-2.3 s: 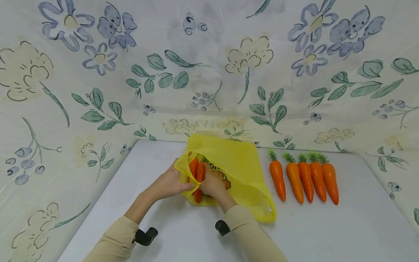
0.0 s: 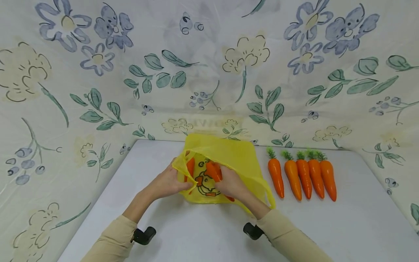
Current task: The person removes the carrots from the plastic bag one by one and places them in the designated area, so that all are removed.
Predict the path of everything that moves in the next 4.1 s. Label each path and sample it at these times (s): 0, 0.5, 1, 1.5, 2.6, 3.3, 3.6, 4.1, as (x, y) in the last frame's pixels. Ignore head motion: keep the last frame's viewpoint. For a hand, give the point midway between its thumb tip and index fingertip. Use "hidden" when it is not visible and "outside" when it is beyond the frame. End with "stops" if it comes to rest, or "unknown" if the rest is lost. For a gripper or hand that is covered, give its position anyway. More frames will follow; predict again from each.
orange toy carrot: (217, 177) (221, 186) (224, 189) (229, 191) (255, 170) (295, 155) (310, 156) (338, 163)
right hand: (205, 175) (208, 185) (212, 189) (217, 191) (246, 170) (285, 154) (299, 153) (323, 159)

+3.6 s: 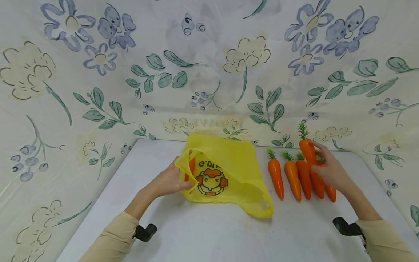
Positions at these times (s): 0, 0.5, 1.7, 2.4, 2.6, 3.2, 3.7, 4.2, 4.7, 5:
orange toy carrot: (310, 156) (337, 163) hidden (340, 178) stops
right hand: (298, 153) (323, 160) unknown

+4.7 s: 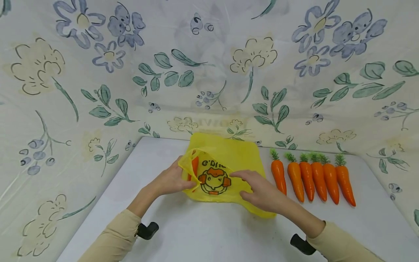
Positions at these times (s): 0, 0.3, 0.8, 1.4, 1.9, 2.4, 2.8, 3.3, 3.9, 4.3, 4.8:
orange toy carrot: (194, 167) (194, 167) (194, 167) (194, 167) (195, 171) (199, 171) (206, 172) (210, 176) (216, 181) (217, 186) (221, 190)
right hand: (224, 183) (213, 183) (193, 176) (181, 169) (181, 172) (189, 172) (196, 173) (201, 175) (207, 183) (210, 187) (216, 193)

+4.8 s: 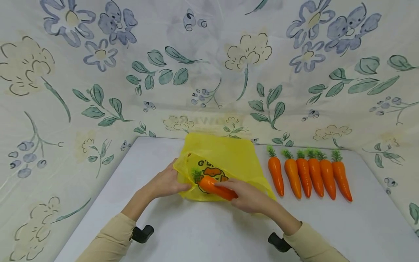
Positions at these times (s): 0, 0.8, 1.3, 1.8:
orange toy carrot: (218, 189) (235, 179) (260, 167) (283, 163)
right hand: (213, 191) (232, 180) (257, 171) (276, 168)

